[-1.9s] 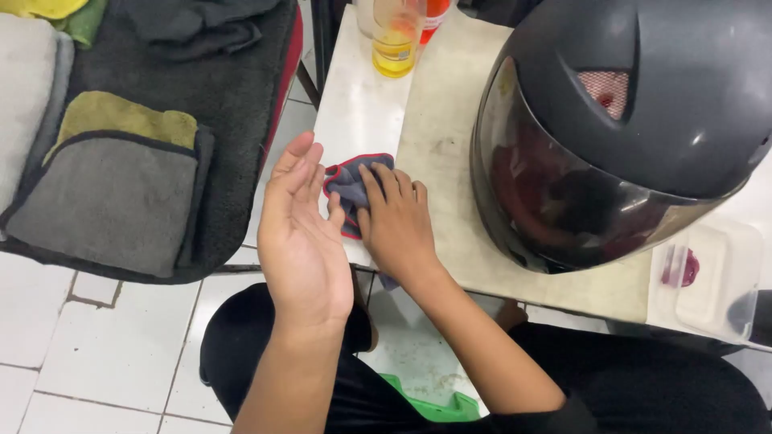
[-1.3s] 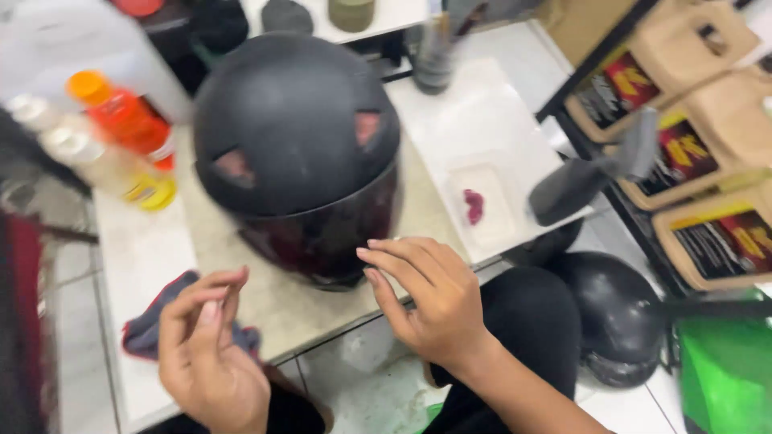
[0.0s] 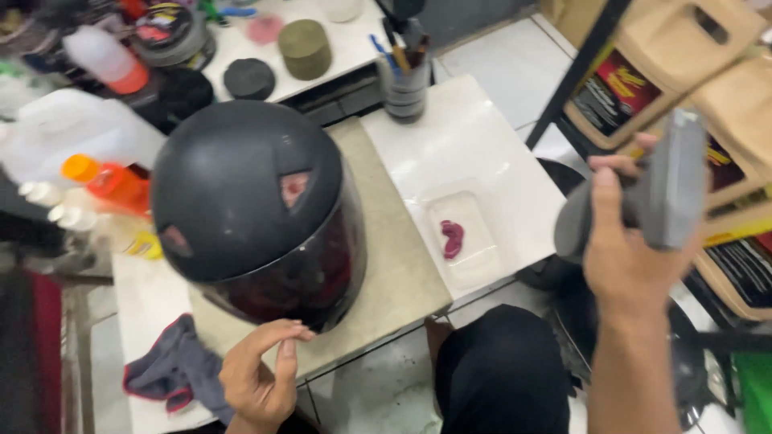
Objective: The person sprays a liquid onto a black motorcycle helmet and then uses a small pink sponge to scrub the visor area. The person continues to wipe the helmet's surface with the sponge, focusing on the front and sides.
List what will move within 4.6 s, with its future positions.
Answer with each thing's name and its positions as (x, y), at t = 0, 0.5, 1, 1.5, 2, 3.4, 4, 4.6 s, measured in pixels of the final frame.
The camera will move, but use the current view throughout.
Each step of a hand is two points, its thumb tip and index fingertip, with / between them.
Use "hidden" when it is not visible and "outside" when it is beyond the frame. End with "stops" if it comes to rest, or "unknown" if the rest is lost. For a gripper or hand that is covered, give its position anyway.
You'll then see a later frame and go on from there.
gray trigger spray bottle: (621, 205) (270, 373) (248, 379) (226, 398) outside (273, 384) outside (238, 415)
left hand: (285, 339)/(297, 333) (380, 406)/(305, 317) (358, 414)/(301, 322) (352, 417)/(280, 333) outside/(238, 358) (367, 404)/(297, 339) (269, 409)/(251, 374) outside/(287, 353)
right hand: (613, 164)/(651, 142) (254, 353)/(276, 291) (250, 329)/(265, 316) (227, 369)/(249, 307) (194, 391)/(216, 377) (267, 360)/(279, 315) (160, 388)/(183, 371) (241, 392)/(261, 342)

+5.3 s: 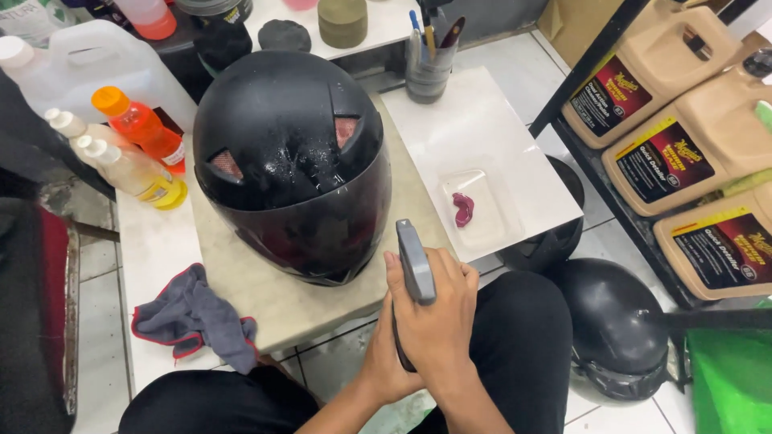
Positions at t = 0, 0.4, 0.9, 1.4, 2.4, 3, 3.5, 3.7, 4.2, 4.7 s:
gray trigger spray bottle: (411, 287) (379, 282) (326, 301) (370, 309) (342, 326) (326, 342) (393, 323) (401, 315) (412, 299) (571, 213)
left hand: (450, 363)/(406, 277) (430, 402)/(381, 315) (384, 429)/(332, 352) (395, 392)/(349, 304) outside/(377, 413) (368, 428)/(340, 367) (422, 415)/(379, 318) (443, 399)/(409, 319) (459, 372)/(417, 291) (526, 298)/(498, 228)
right hand: (387, 258)/(402, 269) (342, 275)/(362, 247) (254, 312)/(289, 298) (310, 311)/(327, 288) (281, 346)/(290, 307) (254, 362)/(282, 347) (352, 316)/(368, 294) (365, 300)/(390, 301) (394, 281)/(407, 281) (592, 165)/(589, 160)

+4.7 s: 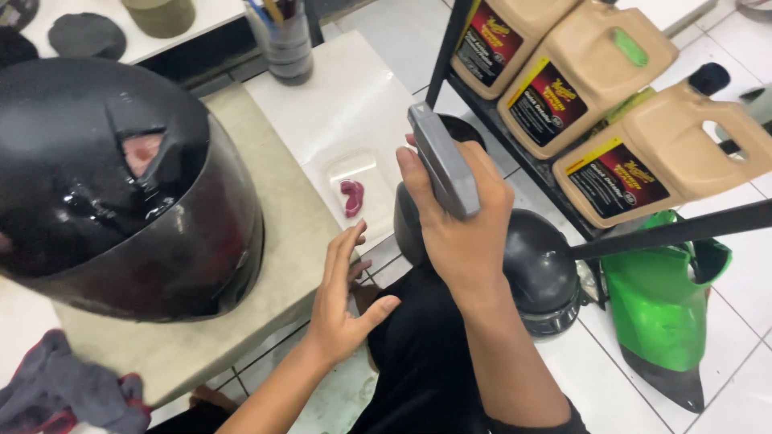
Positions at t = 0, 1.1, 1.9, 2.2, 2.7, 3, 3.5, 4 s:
gray trigger spray bottle: (432, 193) (451, 142) (447, 148) stops
small pink sponge: (352, 198) (352, 198) (350, 193) (349, 193) (353, 192) (355, 192) (354, 190) (322, 180)
left hand: (395, 296)/(365, 223) (374, 290)/(380, 281) (304, 303)/(313, 296) (311, 300)/(319, 296) (306, 301)/(317, 297) (301, 301)/(313, 298) (299, 303)/(310, 300) (263, 326)/(267, 321)
right hand: (405, 154)/(409, 144) (419, 135)/(504, 99) (343, 205)/(348, 178) (346, 206)/(347, 185) (358, 189)/(340, 176) (339, 192)/(337, 192) (347, 195)/(343, 179) (309, 186)/(303, 162)

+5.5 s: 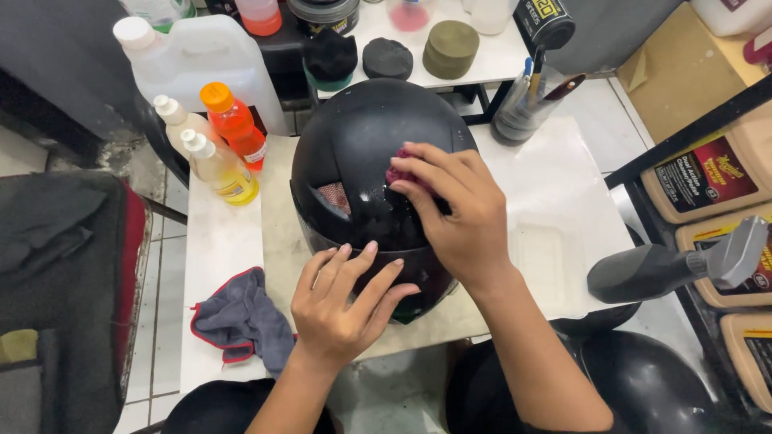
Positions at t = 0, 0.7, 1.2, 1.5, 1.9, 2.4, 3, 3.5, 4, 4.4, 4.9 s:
small pink sponge: (398, 170) (404, 204) (409, 191) (387, 206) (359, 204) (365, 206) (347, 170) (340, 192) (355, 208) (384, 188) (386, 206)
right hand: (396, 177)/(397, 163) (409, 216)/(398, 205) (408, 200)/(401, 189) (389, 213)/(379, 206) (369, 213)/(352, 211) (372, 215)/(360, 209) (357, 173)/(344, 165) (346, 196)/(334, 192) (377, 208)/(354, 212) (389, 201)/(380, 193) (401, 216)/(381, 216)

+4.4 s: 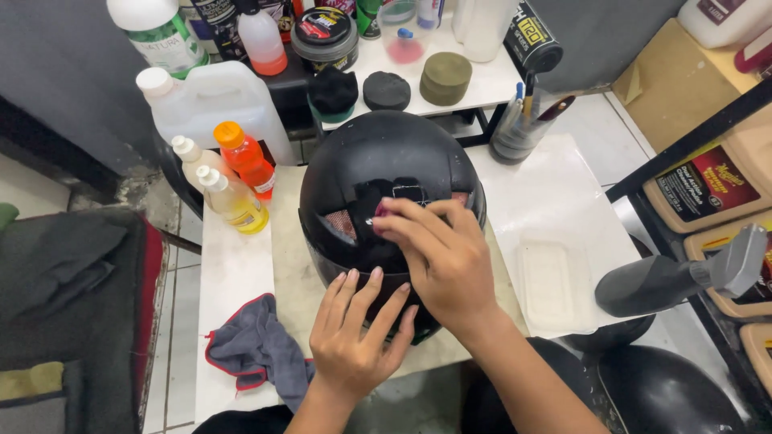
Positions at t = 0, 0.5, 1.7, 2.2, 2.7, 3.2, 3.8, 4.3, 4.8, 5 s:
small pink sponge: (384, 215) (386, 231) (388, 190) (365, 195) (364, 192) (342, 205) (368, 227) (383, 206) (388, 217) (438, 192)
left hand: (410, 305)/(404, 290) (410, 303)/(405, 286) (410, 302)/(408, 284) (408, 304)/(405, 285) (408, 305)/(400, 299) (402, 308)/(400, 297) (402, 311)/(398, 301) stops
right hand: (389, 227)/(380, 220) (401, 240)/(382, 242) (391, 197)/(385, 197) (372, 199)/(363, 199) (371, 196)/(360, 197) (347, 210)/(337, 207) (381, 233)/(363, 235) (391, 213)/(379, 211) (398, 224)/(385, 224) (445, 199)/(437, 190)

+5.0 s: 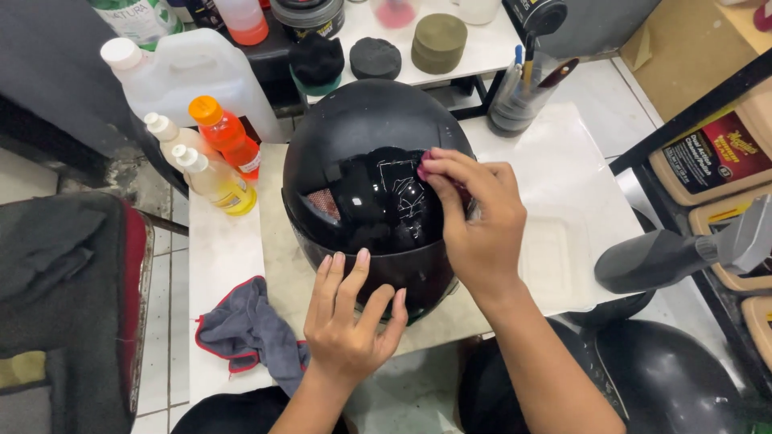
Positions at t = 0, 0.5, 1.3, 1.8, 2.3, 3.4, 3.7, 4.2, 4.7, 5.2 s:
small pink sponge: (426, 166) (431, 172) (377, 189) (369, 203) (371, 210) (373, 209) (350, 218) (349, 224) (363, 225) (396, 211)
right hand: (434, 173)/(425, 164) (438, 180)/(429, 173) (388, 197)/(375, 200) (381, 209)/(365, 212) (383, 219)/(366, 218) (388, 212)/(372, 204) (369, 227)/(345, 224) (376, 231)/(346, 233) (377, 235)/(356, 232) (405, 217)/(393, 217)

